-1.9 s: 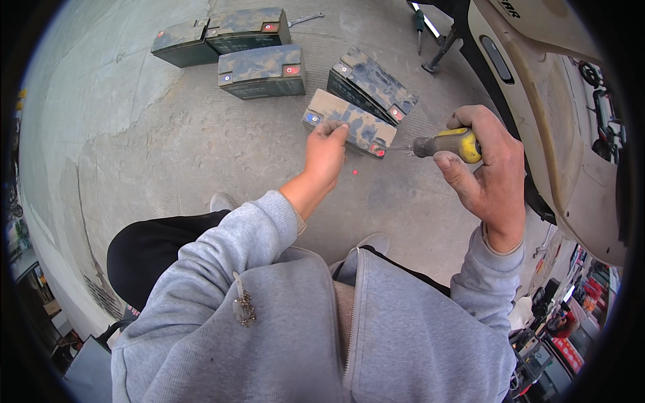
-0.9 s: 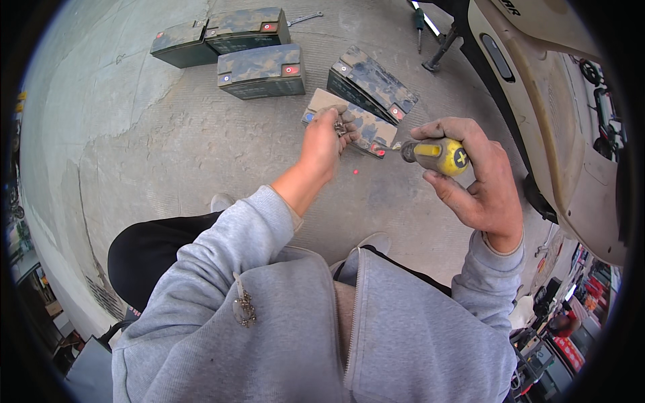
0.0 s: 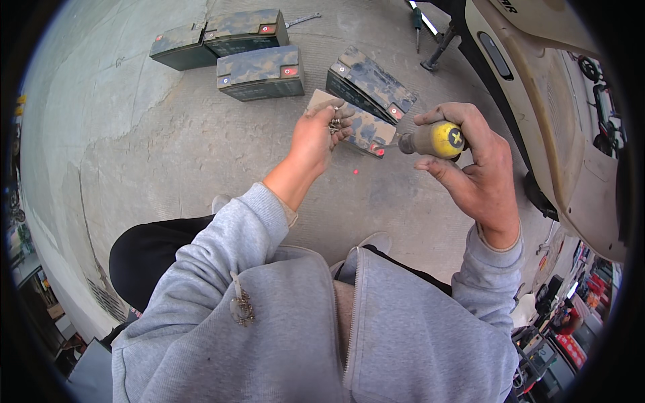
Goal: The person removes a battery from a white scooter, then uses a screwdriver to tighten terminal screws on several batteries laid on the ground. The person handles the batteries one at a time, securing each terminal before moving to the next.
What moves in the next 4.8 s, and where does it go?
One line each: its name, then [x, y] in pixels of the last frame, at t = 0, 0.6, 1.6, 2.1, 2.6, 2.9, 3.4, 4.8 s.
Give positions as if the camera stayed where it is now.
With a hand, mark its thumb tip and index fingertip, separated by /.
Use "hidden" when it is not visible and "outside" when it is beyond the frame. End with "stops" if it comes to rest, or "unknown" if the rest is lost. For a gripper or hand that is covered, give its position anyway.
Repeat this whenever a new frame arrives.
yellow and black screwdriver: [428, 140] [448, 133] [463, 110] [460, 105] [474, 113] [473, 109] [454, 107] [458, 96]
left hand: [331, 106]/[341, 103] [336, 105]/[339, 104] [335, 105]/[346, 111] [335, 104]/[344, 107] [372, 120]/[373, 118] [391, 118]/[393, 110] [392, 129]/[391, 112] [368, 109]/[373, 123]
right hand: [416, 163]/[431, 117] [446, 131]/[462, 104] [501, 107]/[504, 91] [498, 99]/[499, 90] [504, 109]/[512, 87] [477, 118]/[497, 81] [456, 123]/[464, 83] [456, 91]/[470, 73]

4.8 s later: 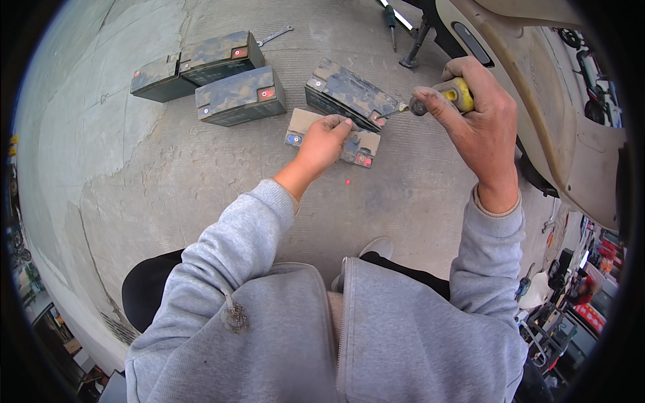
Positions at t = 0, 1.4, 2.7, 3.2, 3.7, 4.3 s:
right hand: [432, 94]/[445, 72] [431, 97]/[448, 78] [434, 107]/[450, 76] [434, 99]/[449, 77] [432, 106]/[447, 74] [438, 103]/[455, 83]

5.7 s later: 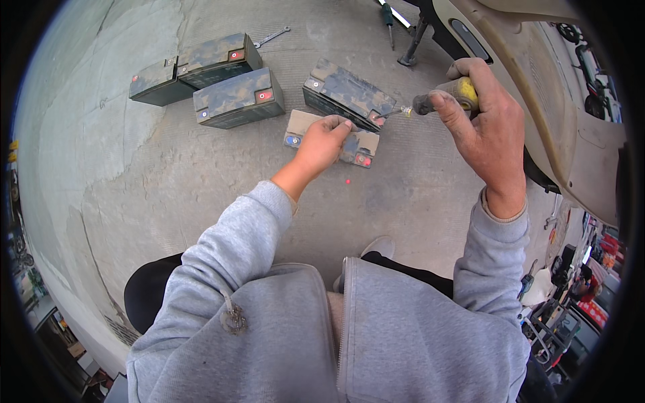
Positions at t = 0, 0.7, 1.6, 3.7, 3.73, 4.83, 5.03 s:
yellow and black screwdriver: [435, 100] [433, 91] [460, 76] [327, 42] [326, 40] [326, 23] [326, 20]
handful of small metal screws: hidden [328, 122] [305, 114] hidden hidden [182, 136] [180, 146]
left hand: [348, 122]/[355, 132] [326, 109]/[336, 102] [305, 93]/[310, 93] [318, 90]/[318, 83] [319, 90]/[318, 83] [194, 83]/[220, 83] [184, 106]/[206, 103]
right hand: [435, 99]/[452, 70] [424, 95]/[451, 73] [484, 78]/[495, 62] [325, 49]/[325, 11] [325, 47]/[322, 10] [311, 19]/[332, 2] [292, 21]/[330, 1]

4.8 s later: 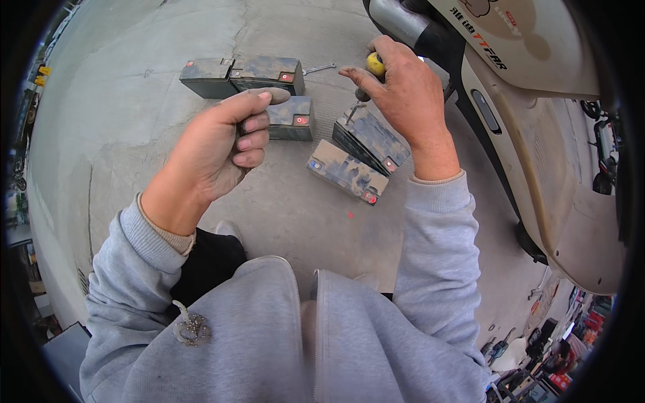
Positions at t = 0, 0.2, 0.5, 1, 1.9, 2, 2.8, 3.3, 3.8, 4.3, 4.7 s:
handful of small metal screws: [240, 130] [231, 138] [229, 123] [221, 120] [229, 125] [229, 126] [233, 130] stops
left hand: [264, 94]/[280, 100] [246, 108]/[261, 111] [245, 92]/[256, 94] [237, 90]/[247, 92] [246, 95]/[258, 97] [246, 95]/[258, 97] [251, 101]/[264, 104] stops
right hand: [360, 71]/[379, 61] [347, 71]/[377, 61] [362, 73]/[385, 63] [354, 69]/[377, 60] [364, 79]/[375, 61] [359, 75]/[374, 55] [346, 79]/[367, 58] [359, 80]/[375, 58] stops

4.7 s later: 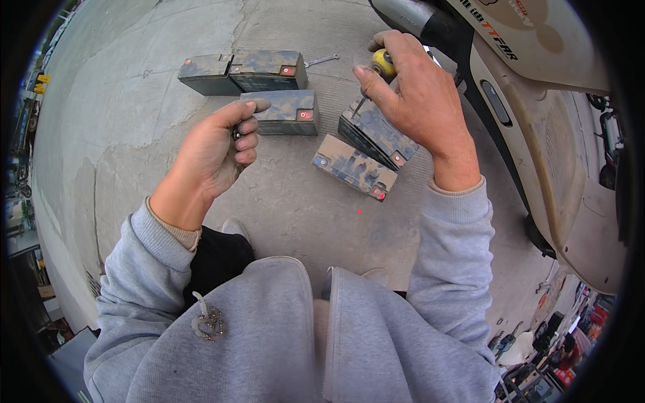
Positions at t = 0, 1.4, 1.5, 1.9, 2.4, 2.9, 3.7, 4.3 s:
yellow and black screwdriver: [376, 75] [370, 75] [372, 76] [372, 78] [371, 76] [373, 69] [371, 64] [401, 32]
handful of small metal screws: [236, 132] [236, 135] [237, 135] [237, 135] [236, 136] [250, 139] [250, 138] [237, 119]
left hand: [252, 101]/[266, 104] [251, 103]/[266, 106] [252, 103]/[267, 107] [253, 104]/[268, 106] [253, 105]/[267, 108] [256, 117]/[270, 114] [254, 110]/[273, 113] [238, 91]/[248, 90]
right hand: [363, 75]/[377, 51] [360, 75]/[370, 51] [366, 78]/[374, 53] [360, 83]/[376, 61] [358, 79]/[374, 59] [353, 72]/[386, 60] [357, 64]/[377, 43] [469, 23]/[445, 15]

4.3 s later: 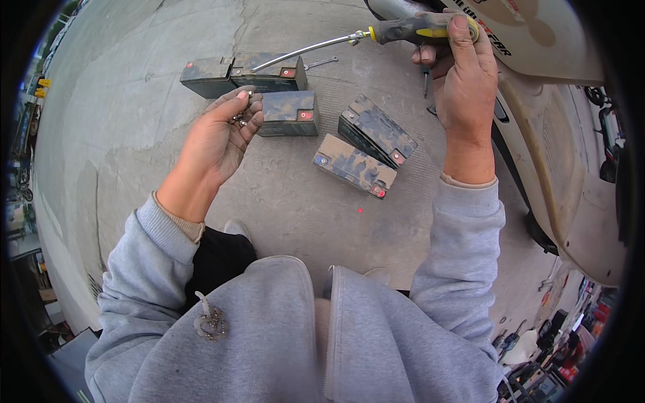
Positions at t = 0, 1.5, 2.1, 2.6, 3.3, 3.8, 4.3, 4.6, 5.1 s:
yellow and black screwdriver: [395, 31] [385, 40] [367, 70] [336, 98] [324, 90] [323, 89] [326, 91] [325, 96] [327, 96]
handful of small metal screws: [239, 118] [229, 101] [296, 125] [313, 142] [326, 140] hidden hidden hidden hidden
left hand: [240, 91]/[250, 90] [219, 73]/[228, 75] [283, 108]/[290, 108] [300, 121]/[306, 129] [311, 115]/[315, 118] [313, 111]/[310, 123] [311, 112]/[314, 117] [312, 112]/[310, 120] [314, 116]/[315, 117]
right hand: [459, 20]/[437, 13] [439, 28]/[420, 32] [393, 52]/[397, 45] [345, 99]/[351, 71] [334, 95]/[337, 66] [333, 98]/[332, 67] [337, 102]/[336, 72] [338, 107]/[333, 77] [339, 107]/[335, 77]

